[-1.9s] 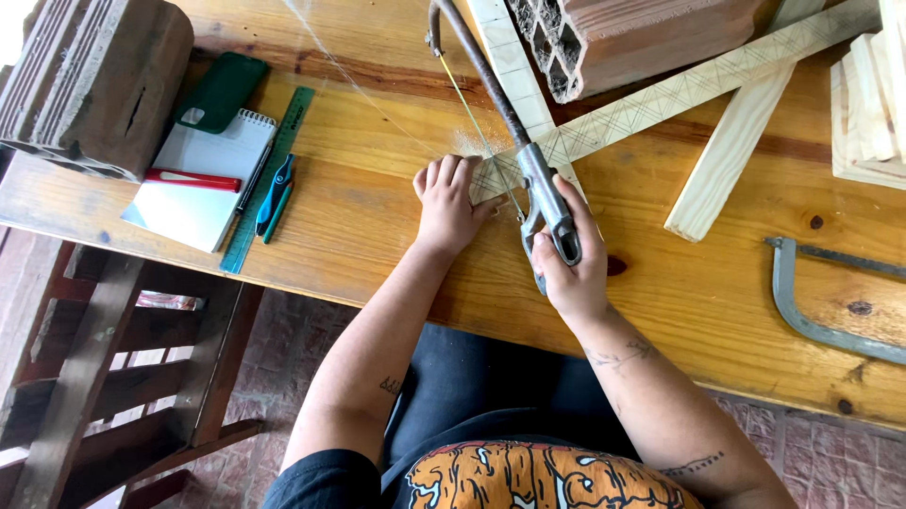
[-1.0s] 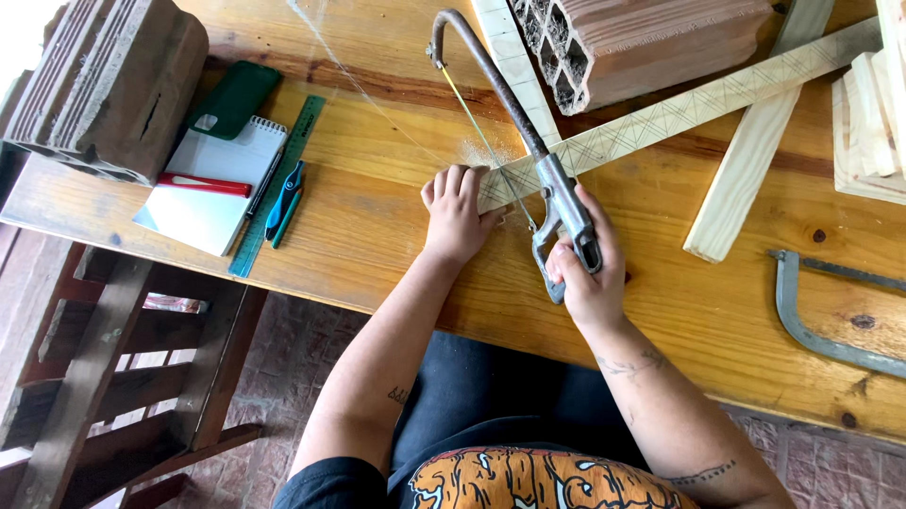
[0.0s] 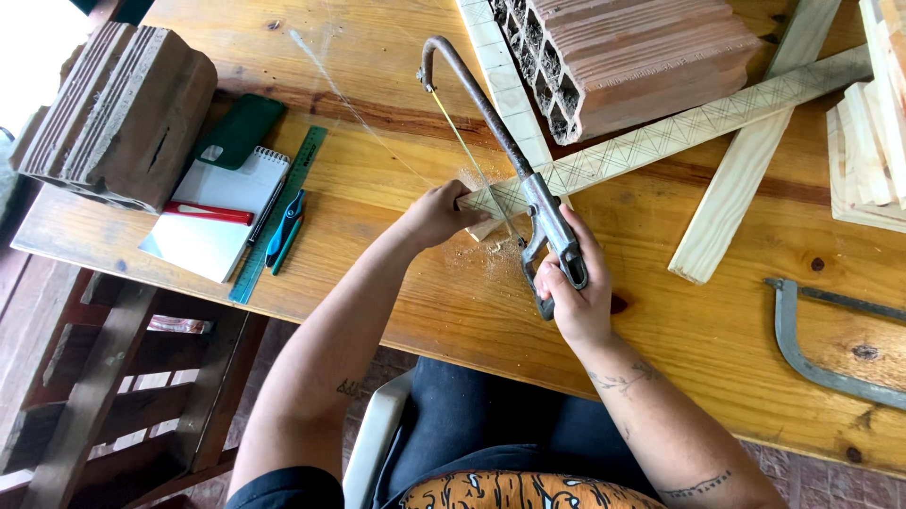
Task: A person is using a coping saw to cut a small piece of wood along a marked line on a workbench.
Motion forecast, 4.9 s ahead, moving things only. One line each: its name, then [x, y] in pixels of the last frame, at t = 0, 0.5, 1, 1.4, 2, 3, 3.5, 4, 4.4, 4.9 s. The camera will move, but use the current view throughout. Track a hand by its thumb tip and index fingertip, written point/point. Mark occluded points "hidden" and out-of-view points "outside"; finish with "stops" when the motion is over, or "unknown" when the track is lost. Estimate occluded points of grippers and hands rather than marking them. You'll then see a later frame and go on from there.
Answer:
metal hacksaw with rusty bow and yellow blade: [520, 161] [516, 182] [527, 214] [537, 214] [539, 213] [552, 247] [523, 187] [553, 249] [532, 200] [533, 197]
long wooden strip with criss-cross pencil marks: [672, 136] [672, 144] [674, 145] [672, 144] [668, 145] [665, 149] [668, 146] [664, 147] [672, 144] [655, 148]
left hand: [486, 219]/[469, 201] [494, 257]/[484, 205] [499, 259]/[476, 218] [480, 246]/[473, 205] [479, 230]/[473, 206] [486, 221]/[476, 216] stops
right hand: [544, 266]/[567, 209] [539, 284]/[558, 229] [548, 316]/[569, 264] [560, 322]/[583, 270] [561, 319]/[584, 267] [575, 364]/[603, 316] [541, 298]/[567, 248] [569, 361]/[601, 312] [547, 313]/[574, 265] [553, 308]/[579, 258]

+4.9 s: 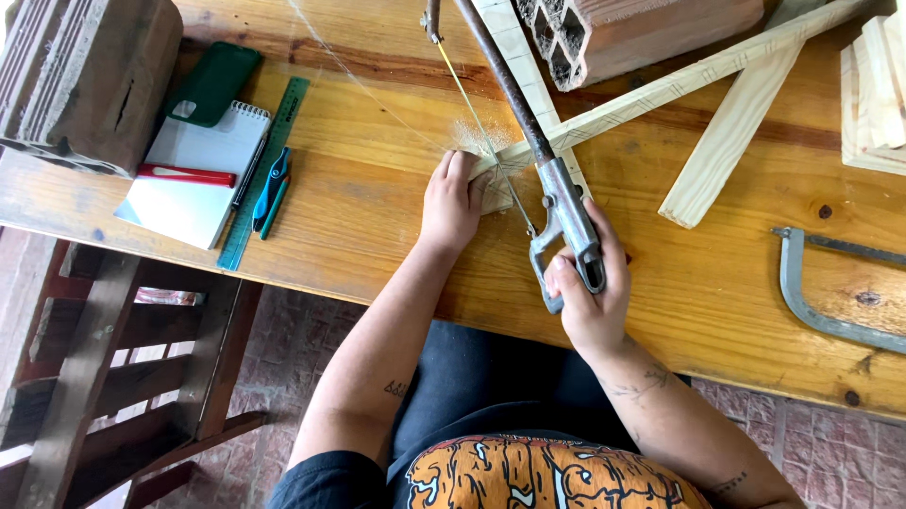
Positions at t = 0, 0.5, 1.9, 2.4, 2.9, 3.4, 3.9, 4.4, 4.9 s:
metal hacksaw with rusty bow and yellow blade: [539, 144] [555, 194] [562, 166] [562, 166] [567, 171] [566, 179] [573, 168] [575, 194] [567, 201]
long wooden strip with criss-cross pencil marks: [668, 89] [665, 88] [680, 90] [672, 91] [666, 98] [670, 94] [676, 86] [669, 104] [651, 101]
left hand: [491, 174]/[475, 165] [492, 171]/[474, 162] [494, 182]/[481, 167] [497, 183]/[484, 171] [499, 185]/[485, 172] [496, 180]/[481, 169] [490, 174]/[478, 159] [514, 239]/[482, 186] [496, 221]/[474, 175]
right hand: [560, 263]/[588, 209] [575, 315]/[606, 263] [585, 284]/[615, 224] [581, 281]/[612, 224] [586, 287]/[616, 230] [587, 292]/[616, 236] [597, 294]/[632, 240] [609, 315]/[636, 260] [600, 316]/[625, 262]

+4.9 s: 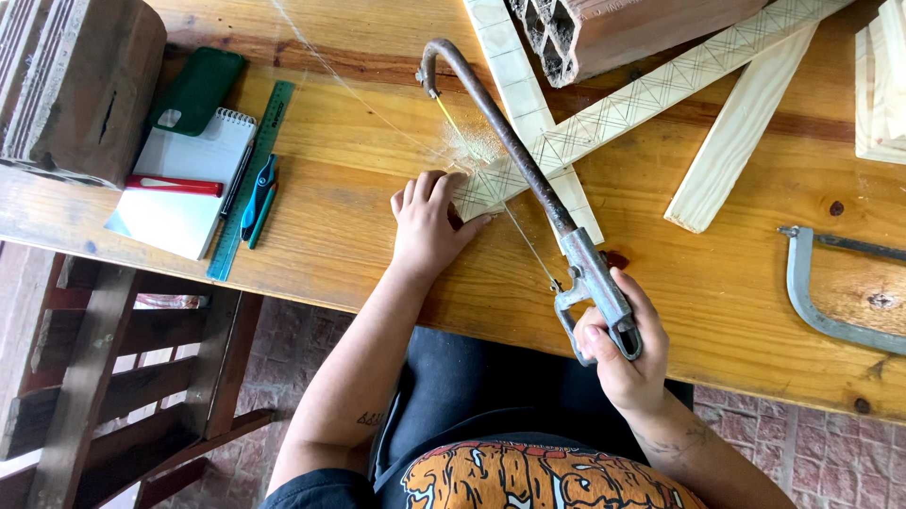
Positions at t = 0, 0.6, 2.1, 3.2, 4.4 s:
metal hacksaw with rusty bow and yellow blade: [555, 208] [546, 204] [521, 190] [545, 202] [578, 232]
long wooden strip with criss-cross pencil marks: [647, 96] [654, 91] [661, 92] [672, 86] [666, 92]
right hand: [591, 327]/[615, 272] [584, 318]/[603, 266] [560, 298]/[574, 250] [576, 308]/[600, 259] [605, 348]/[634, 300]

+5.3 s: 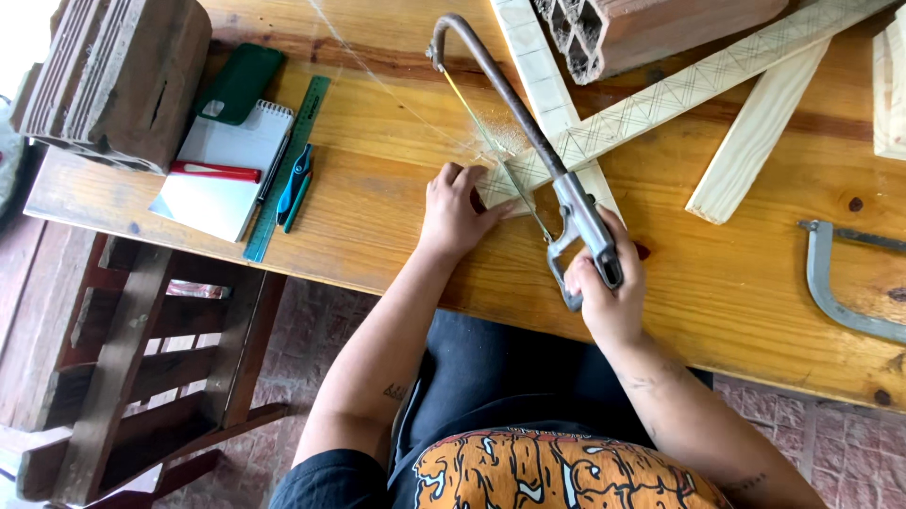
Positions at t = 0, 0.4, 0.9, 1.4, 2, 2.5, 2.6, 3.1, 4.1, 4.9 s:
metal hacksaw with rusty bow and yellow blade: [551, 157] [611, 223] [559, 143] [637, 170] [604, 211] [604, 222] [591, 224] [577, 230] [521, 239] [530, 189]
long wooden strip with criss-cross pencil marks: [682, 91] [668, 97] [666, 92] [671, 89] [679, 97] [670, 101] [663, 99] [660, 104] [649, 102] [652, 99]
left hand: [516, 213]/[486, 175] [512, 210]/[485, 173] [514, 216]/[485, 176] [515, 213]/[490, 170] [519, 227]/[493, 189] [478, 226]/[460, 183] [473, 220]/[456, 176] [481, 214]/[453, 172] [470, 206]/[443, 172] [478, 219]/[444, 186]
right hand: [581, 267]/[602, 217] [637, 338]/[664, 290] [586, 251]/[614, 199] [651, 287]/[686, 237] [651, 331]/[675, 281] [648, 342]/[673, 292] [642, 343]/[663, 294] [613, 353]/[641, 301] [548, 360]/[567, 305] [565, 304]/[580, 244]

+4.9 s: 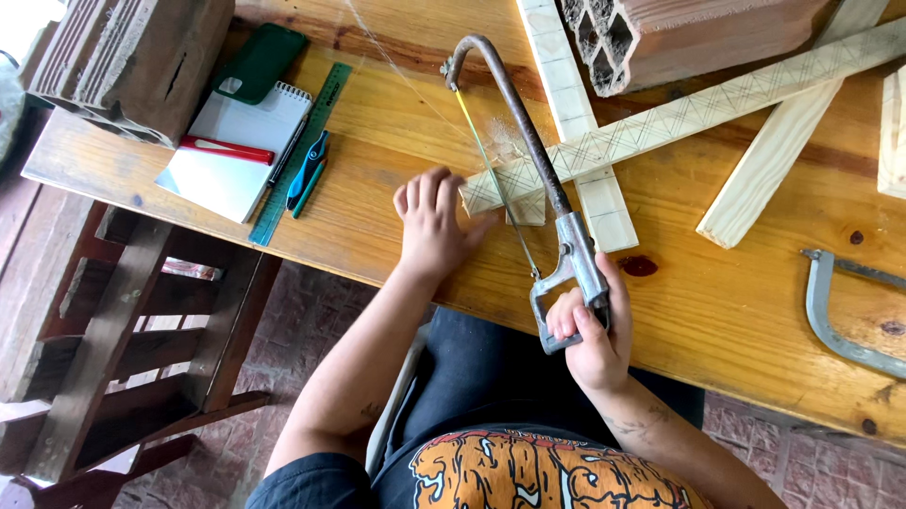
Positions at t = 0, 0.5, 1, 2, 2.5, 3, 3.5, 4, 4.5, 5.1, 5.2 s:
metal hacksaw with rusty bow and yellow blade: [556, 194] [557, 201] [556, 204] [534, 175] [578, 254] [579, 239] [596, 297] [590, 289] [586, 285] [589, 303] [583, 288]
left hand: [495, 219]/[465, 183] [537, 215]/[496, 148] [501, 223]/[472, 167] [505, 224]/[474, 188] [500, 217]/[470, 182] [500, 216]/[470, 180] [498, 210]/[469, 175] [499, 212]/[471, 177] stops
right hand: [581, 310]/[601, 253] [583, 319]/[601, 262] [580, 319]/[599, 266] [562, 286]/[573, 244] [608, 380]/[627, 335] [588, 369]/[587, 368] [613, 421]/[625, 435] [606, 411]/[613, 429] [604, 407]/[614, 424] [601, 417]/[610, 433] [592, 403]/[602, 419]

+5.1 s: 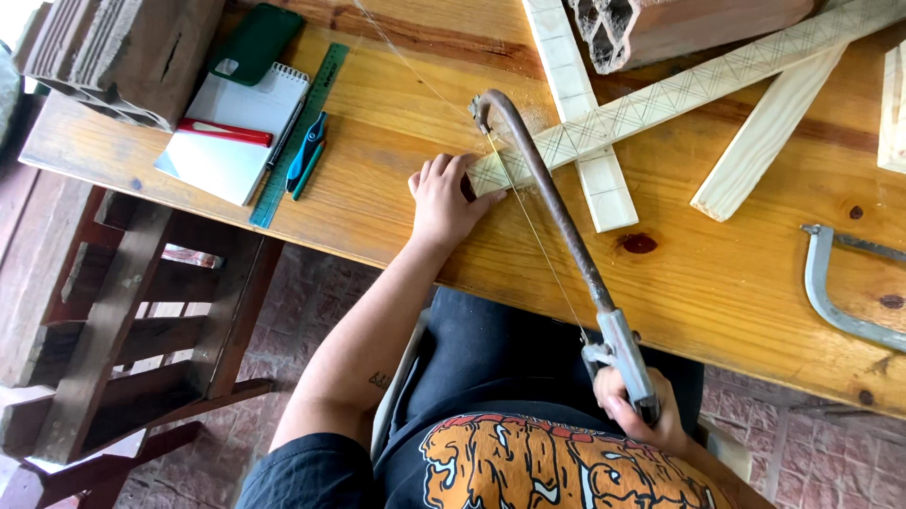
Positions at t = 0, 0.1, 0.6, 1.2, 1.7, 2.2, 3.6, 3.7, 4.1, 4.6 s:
metal hacksaw with rusty bow and yellow blade: [590, 274] [584, 260] [604, 267] [601, 263] [599, 253] [573, 196] [565, 206] [557, 187] [571, 179] [588, 228]
right hand: [603, 386]/[612, 401] [593, 372]/[603, 388] [620, 389]/[626, 405] [615, 383]/[623, 406] [614, 375]/[621, 397] [591, 322]/[599, 345] [575, 322]/[583, 343] [565, 299]/[573, 320] [581, 304]/[588, 325] [597, 346]/[602, 362]

